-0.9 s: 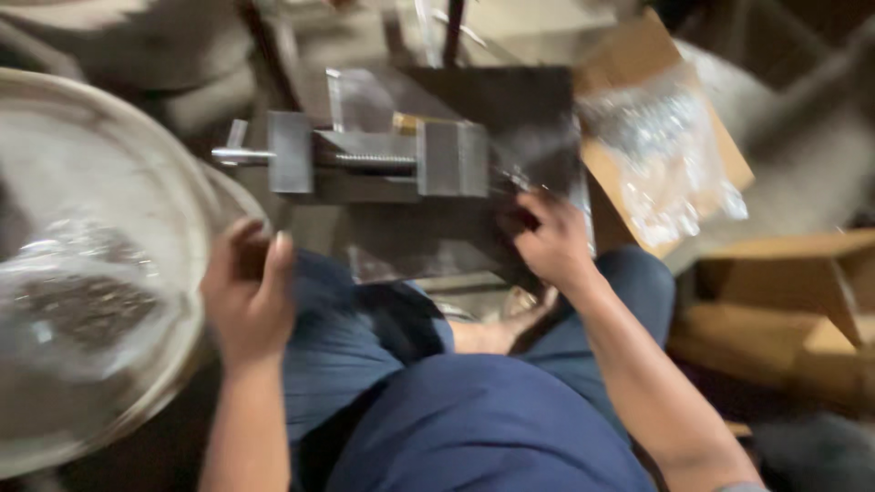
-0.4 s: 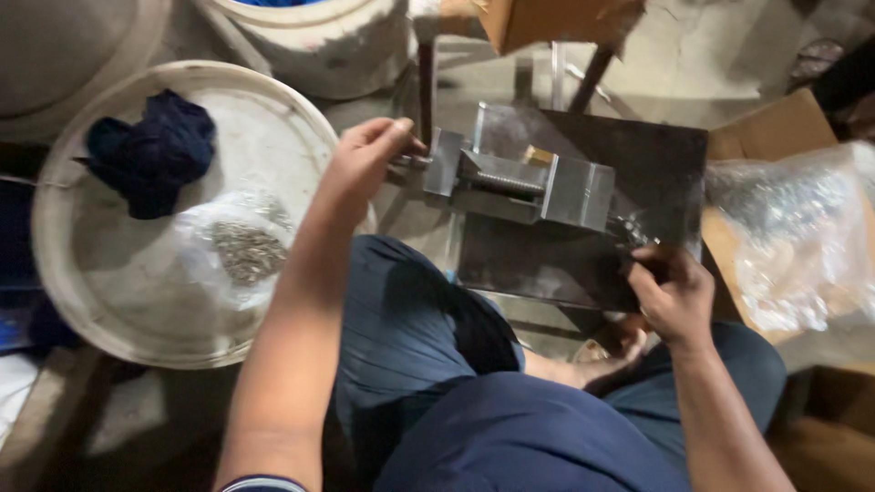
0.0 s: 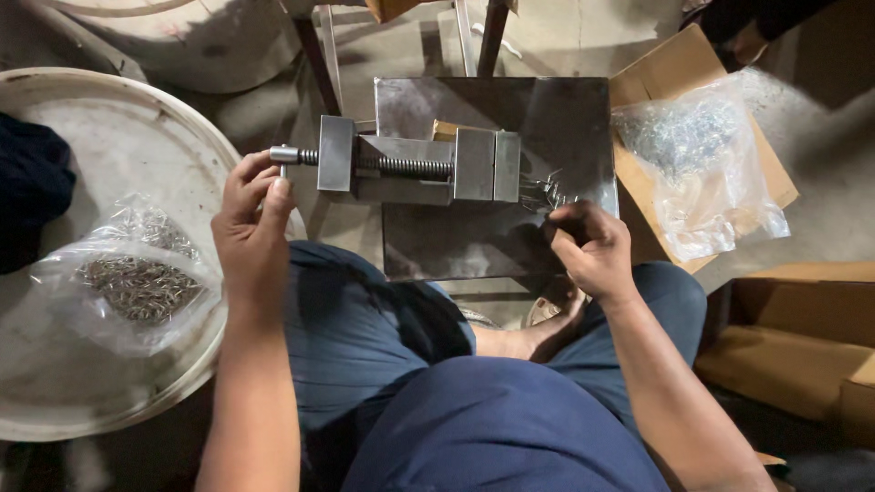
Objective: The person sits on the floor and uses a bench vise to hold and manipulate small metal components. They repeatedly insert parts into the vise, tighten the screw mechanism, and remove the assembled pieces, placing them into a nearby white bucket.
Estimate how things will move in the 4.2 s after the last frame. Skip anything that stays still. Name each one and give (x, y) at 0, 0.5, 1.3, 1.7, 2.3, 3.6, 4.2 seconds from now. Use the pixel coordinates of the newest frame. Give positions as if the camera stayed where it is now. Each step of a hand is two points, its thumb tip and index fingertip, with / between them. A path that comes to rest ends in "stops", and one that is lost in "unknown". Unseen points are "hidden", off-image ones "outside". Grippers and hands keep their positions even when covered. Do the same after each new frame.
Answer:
small metal pin: hidden hidden (545, 218) (527, 242) (510, 223) hidden hidden
left hand: (284, 186)/(290, 175) (269, 163)/(295, 154) (268, 148)/(297, 142) (441, 258)/(447, 247) (508, 232)/(511, 240) (497, 228)/(500, 224) (494, 233)/(495, 229)
right hand: (558, 234)/(556, 220) (558, 235)/(554, 221) (559, 235)/(556, 221) (533, 248)/(544, 223) (521, 222)/(525, 211) (568, 186)/(566, 169) (514, 275)/(532, 207)

